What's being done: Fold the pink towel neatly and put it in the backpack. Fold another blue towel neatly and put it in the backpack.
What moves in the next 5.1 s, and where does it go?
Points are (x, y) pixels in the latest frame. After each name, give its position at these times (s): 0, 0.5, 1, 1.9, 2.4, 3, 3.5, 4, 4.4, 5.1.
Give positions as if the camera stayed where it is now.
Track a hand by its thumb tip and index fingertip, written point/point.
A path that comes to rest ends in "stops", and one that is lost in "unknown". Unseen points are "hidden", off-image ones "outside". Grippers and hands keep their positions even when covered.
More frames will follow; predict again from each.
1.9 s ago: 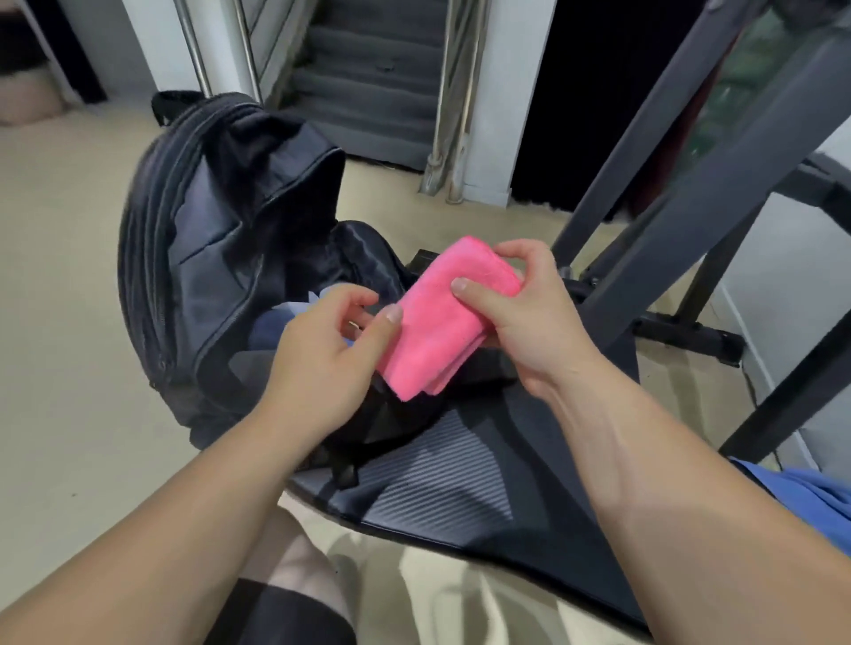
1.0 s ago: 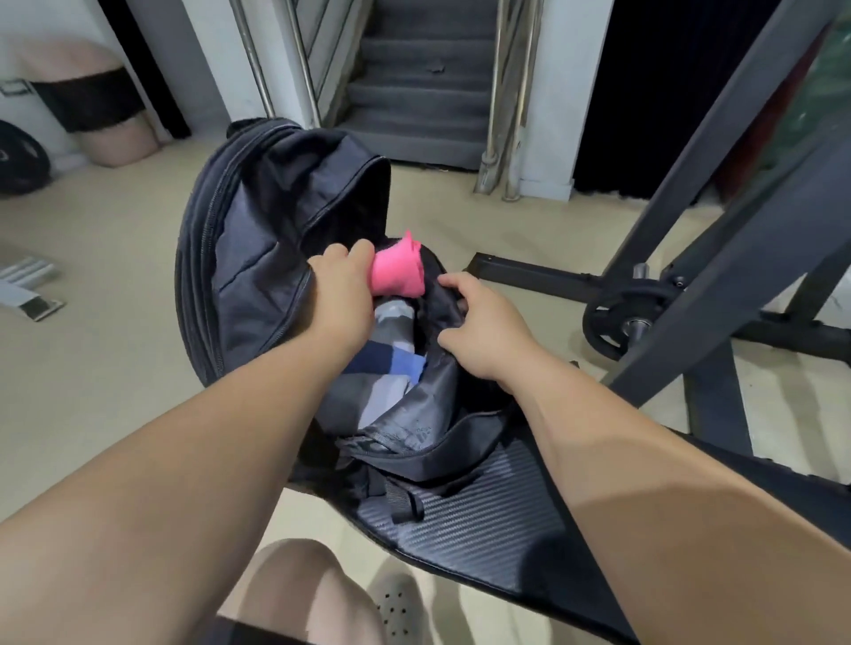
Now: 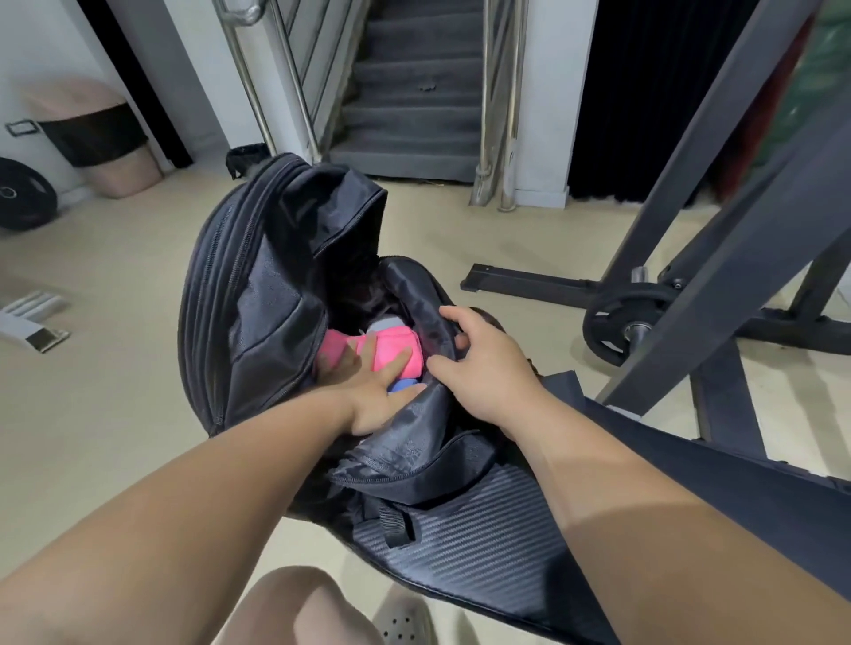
folded pink towel: (376, 352) (396, 346) (365, 361) stops
blue towel: outside outside outside outside outside outside (791, 619) outside (698, 644) (684, 594)
black backpack: (339, 356) (338, 366) (489, 562) stops
left hand: (422, 385)/(407, 347) (390, 336)/(398, 307) (619, 467)/(609, 401) outside outside outside (716, 556)/(731, 589) (653, 583)/(635, 601) (594, 519)/(581, 542) (638, 436)/(624, 416)
right hand: (431, 354)/(440, 302) (428, 346)/(442, 304) (625, 411)/(618, 385) outside outside outside outside outside outside outside

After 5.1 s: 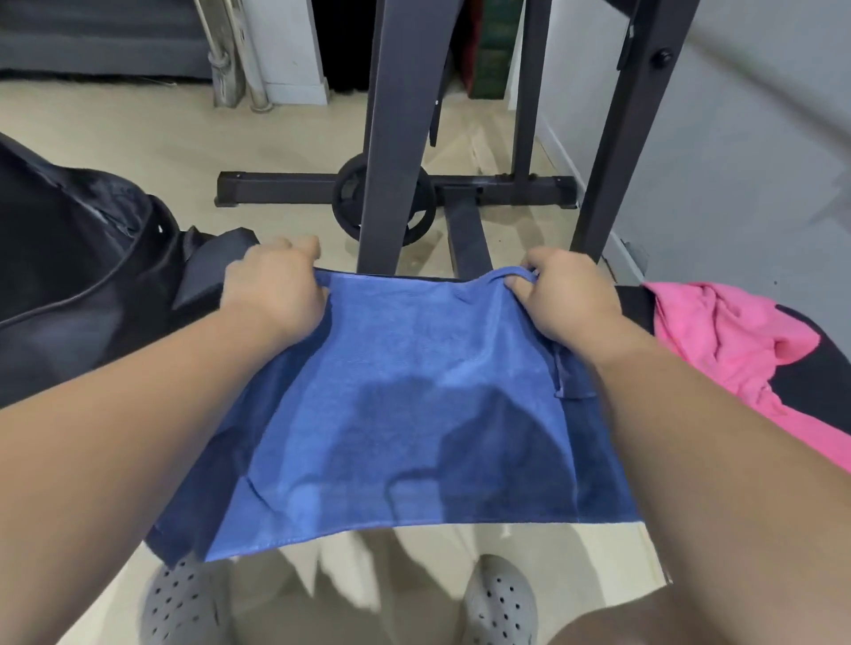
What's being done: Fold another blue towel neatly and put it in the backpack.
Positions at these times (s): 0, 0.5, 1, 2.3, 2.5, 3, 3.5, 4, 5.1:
blue towel: (406, 412) (410, 408) (425, 400) (429, 396) (426, 401) (464, 409) (447, 397) (470, 407) (512, 398)
left hand: (320, 280)/(307, 264) (498, 398)/(466, 329) (496, 402)/(464, 328) (513, 398)/(480, 329) (494, 402)/(463, 333) (265, 407)/(213, 364) (262, 397)/(240, 397) (243, 420)/(232, 394) (456, 489)/(464, 471)
right hand: (513, 274)/(525, 284) (586, 378)/(581, 354) (652, 297)/(633, 293) (534, 361)/(561, 317) (546, 378)/(578, 329) (358, 373)/(383, 313) (253, 381)/(237, 359) (360, 273)/(346, 281) (479, 298)/(472, 303)

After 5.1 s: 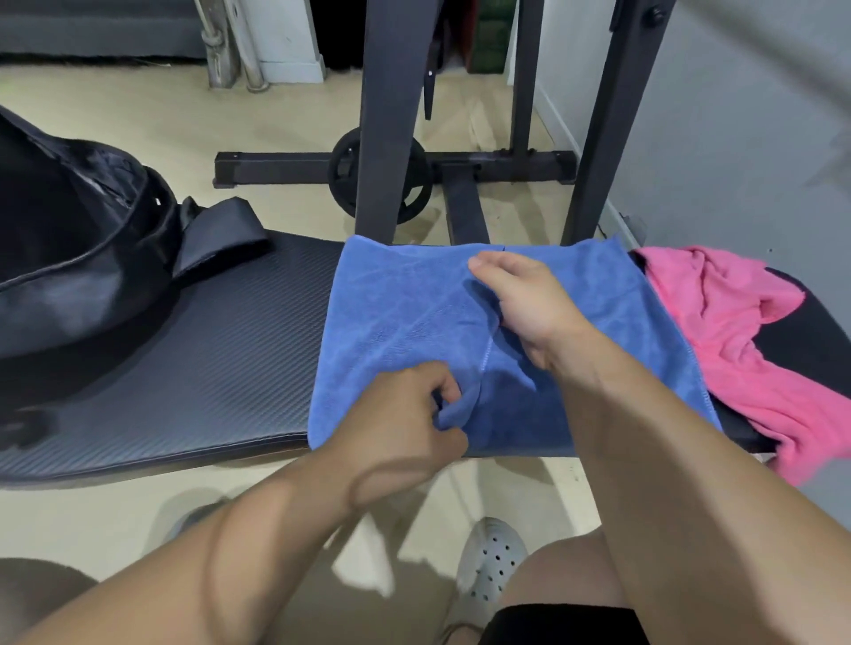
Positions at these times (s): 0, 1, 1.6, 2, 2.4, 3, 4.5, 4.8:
blue towel: (499, 352) (502, 358) (423, 364) (417, 362) (413, 359) (414, 356) (471, 356) (453, 365)
left hand: (443, 435)/(451, 419) (439, 381)/(390, 314) (321, 403)/(303, 323) (418, 424)/(394, 341) (436, 455)/(408, 344) (396, 419)/(395, 412) (482, 311)/(461, 307) (426, 347)/(393, 297)
right hand: (467, 259)/(462, 266) (474, 313)/(472, 282) (388, 361)/(395, 346) (448, 318)/(488, 291) (452, 292)/(475, 267) (382, 266)/(389, 278) (530, 282)/(543, 257) (525, 275)/(531, 296)

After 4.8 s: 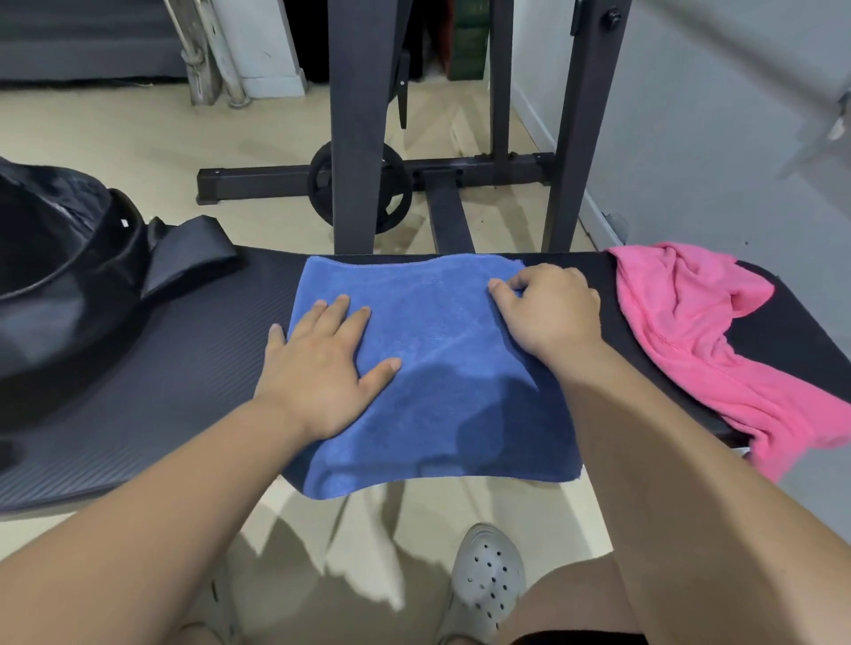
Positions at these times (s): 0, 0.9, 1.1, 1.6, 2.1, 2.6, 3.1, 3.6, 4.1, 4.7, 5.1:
blue towel: (428, 372) (384, 407) (381, 407) (380, 403) (380, 412) (355, 426) (320, 470) (297, 465) (334, 454) (364, 393) (359, 317)
left hand: (397, 356)/(365, 307) (319, 412)/(284, 326) (285, 369)/(266, 333) (288, 371)/(243, 361) (278, 378)/(243, 379) (242, 395)/(228, 396) (151, 442)/(103, 432) (97, 363)/outside (153, 330)/(138, 334) (251, 271)/(244, 282) (249, 197)/(252, 196)
right hand: (496, 279)/(504, 300) (459, 311)/(486, 320) (458, 321)/(468, 308) (483, 320)/(489, 316) (493, 342)/(491, 331) (479, 323)/(479, 318) (515, 316)/(507, 347) (538, 306)/(562, 345) (507, 323)/(505, 327) (488, 263)/(486, 265) (474, 201)/(469, 200)

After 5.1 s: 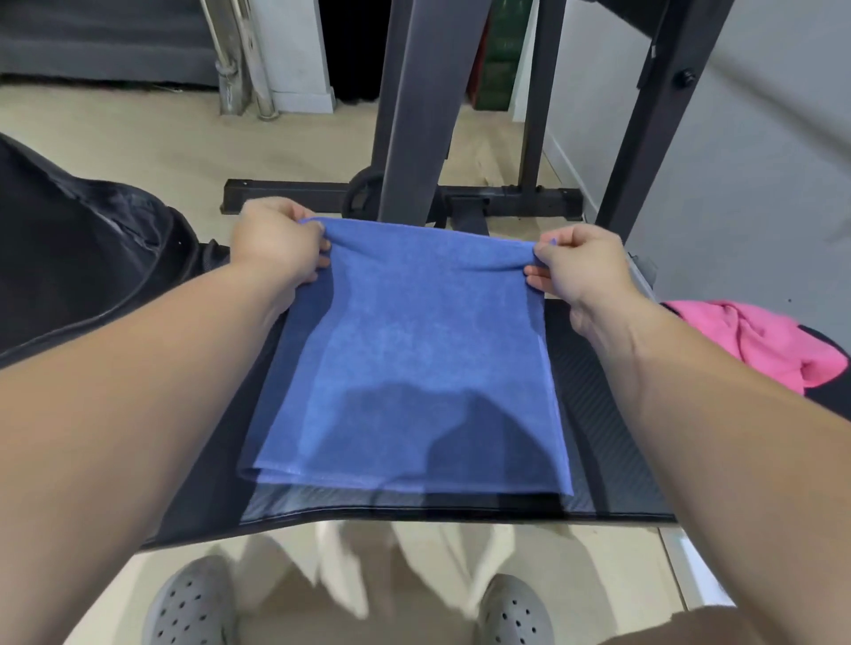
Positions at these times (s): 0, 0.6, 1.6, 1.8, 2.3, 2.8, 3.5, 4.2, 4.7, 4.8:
blue towel: (415, 359) (406, 405) (400, 406) (399, 397) (404, 398) (408, 399) (402, 382) (485, 397) (477, 398) (475, 398)
left hand: (313, 229)/(318, 228) (242, 309)/(255, 337) (269, 407)/(274, 399) (351, 390)/(343, 343) (371, 400)/(325, 328) (293, 372)/(257, 369) (323, 293)/(321, 248) (481, 384)/(474, 368) (572, 425)/(511, 346) (579, 449)/(522, 359)
right hand: (541, 247)/(538, 247) (569, 319)/(566, 346) (509, 416)/(515, 405) (408, 388)/(425, 339) (425, 375)/(460, 321) (356, 399)/(418, 330) (433, 324)/(455, 288) (528, 363)/(555, 335) (538, 367)/(541, 335) (541, 363)/(539, 340)

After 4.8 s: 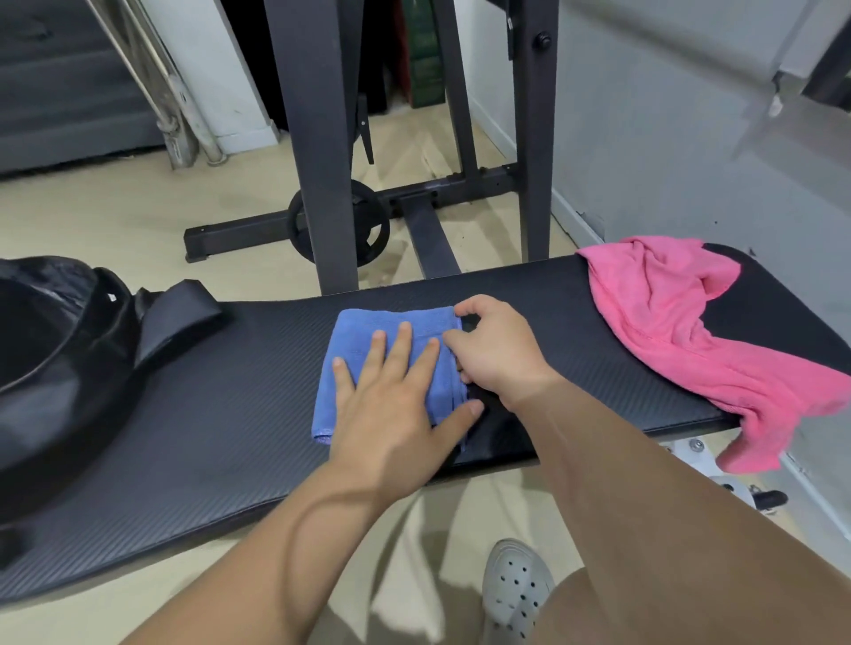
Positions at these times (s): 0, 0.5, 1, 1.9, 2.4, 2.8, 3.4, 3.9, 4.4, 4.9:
blue towel: (394, 375) (394, 373) (357, 390) (370, 389) (362, 384) (354, 390) (359, 404) (225, 463) (54, 407) outside
left hand: (476, 398)/(430, 331) (465, 419)/(445, 346) (359, 410)/(321, 457) (344, 405)/(341, 340) (354, 427)/(347, 354) (366, 463)/(347, 367) (352, 412)/(329, 351) (199, 501)/(191, 467) outside/(47, 447) outside
right hand: (453, 331)/(452, 311) (447, 316)/(441, 307) (433, 414)/(451, 411) (411, 379)/(393, 313) (385, 402)/(392, 367) (377, 403)/(357, 357) (376, 404)/(383, 321) (241, 447)/(248, 357) outside/(76, 237) outside

